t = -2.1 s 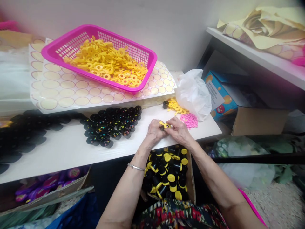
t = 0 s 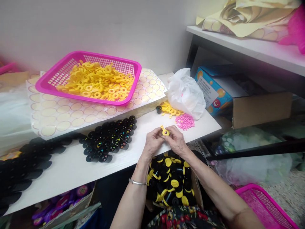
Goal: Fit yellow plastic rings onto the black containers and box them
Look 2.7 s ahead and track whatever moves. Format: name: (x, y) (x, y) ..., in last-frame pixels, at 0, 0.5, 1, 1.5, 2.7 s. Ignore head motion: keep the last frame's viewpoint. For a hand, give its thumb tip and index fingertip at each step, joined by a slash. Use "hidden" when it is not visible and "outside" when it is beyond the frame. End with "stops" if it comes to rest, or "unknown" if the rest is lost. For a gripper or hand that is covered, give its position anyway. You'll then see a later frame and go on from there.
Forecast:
yellow plastic ring with lid: (165, 132) (164, 131) (165, 130) (167, 133) (191, 176)
left hand: (165, 138)/(166, 131) (166, 138)/(167, 137) (164, 134)/(167, 136) (167, 129)/(168, 133) (196, 187)/(195, 168)
right hand: (164, 136)/(164, 131) (164, 135)/(163, 134) (166, 135)/(163, 131) (167, 127)/(166, 130) (196, 164)/(185, 168)

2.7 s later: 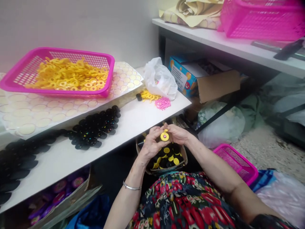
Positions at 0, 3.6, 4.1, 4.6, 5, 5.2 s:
cardboard box of black and yellow containers: (163, 155) (162, 146) (162, 147) stops
right hand: (165, 125)/(160, 133) (164, 168)/(168, 165) (162, 172)/(168, 168) (163, 157)/(166, 158) (165, 108)/(165, 110) (164, 108)/(164, 111)

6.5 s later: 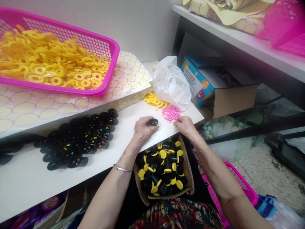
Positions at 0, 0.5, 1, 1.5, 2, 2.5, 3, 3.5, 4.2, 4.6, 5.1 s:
left hand: (158, 127)/(154, 119) (159, 127)/(156, 122) (156, 127)/(156, 125) (159, 127)/(157, 126) (159, 128)/(157, 126) (154, 128)/(156, 122) stops
right hand: (176, 123)/(176, 126) (163, 121)/(162, 124) (156, 122)/(154, 124) (157, 123)/(155, 126) (158, 119)/(158, 120) (164, 118)/(163, 118) (170, 117)/(167, 117) (164, 119)/(163, 121) (164, 122)/(163, 125) (164, 123)/(163, 125) (167, 120)/(165, 121)

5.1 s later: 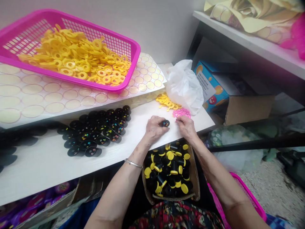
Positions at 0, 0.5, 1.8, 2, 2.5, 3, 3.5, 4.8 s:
right hand: (178, 122)/(176, 122) (189, 122)/(187, 122) (179, 123)/(177, 125) (169, 122)/(167, 124) (168, 123)/(164, 125) (177, 112)/(175, 113) (168, 106)/(171, 104) (167, 126)/(167, 125)

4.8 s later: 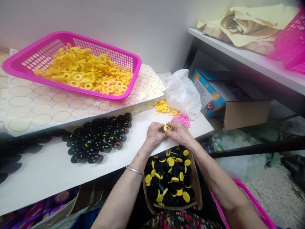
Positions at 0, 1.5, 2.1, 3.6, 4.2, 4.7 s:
black round container: (164, 130) hidden (166, 132) (173, 144) hidden hidden
yellow plastic ring with lid: (167, 128) (168, 131) (169, 130) (173, 141) (182, 176) (189, 199)
left hand: (168, 133)/(166, 129) (166, 125)/(168, 129) (166, 131)/(166, 122) (179, 147)/(176, 142) (191, 184)/(186, 180) (193, 207)/(194, 201)
right hand: (167, 132)/(167, 131) (167, 123)/(168, 128) (176, 133)/(177, 132) (177, 148)/(169, 139) (182, 187)/(175, 174) (185, 208)/(180, 194)

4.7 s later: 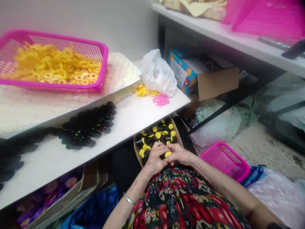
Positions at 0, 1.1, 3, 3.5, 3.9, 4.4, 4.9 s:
yellow plastic ring with lid: hidden hidden hidden hidden (109, 123) (128, 121) (132, 121)
black round container: hidden hidden hidden hidden (112, 110) (138, 115) (137, 114)
left hand: (172, 159)/(172, 155) (143, 100)/(144, 101) (90, 86)/(92, 83) (78, 78)/(71, 72) (108, 121)/(105, 119) (130, 119)/(128, 116) (133, 119)/(130, 116)
right hand: (165, 160)/(163, 154) (169, 138)/(167, 137) (155, 106)/(154, 106) (114, 112)/(108, 108) (115, 114)/(112, 110) (140, 119)/(138, 114) (157, 113)/(155, 111)

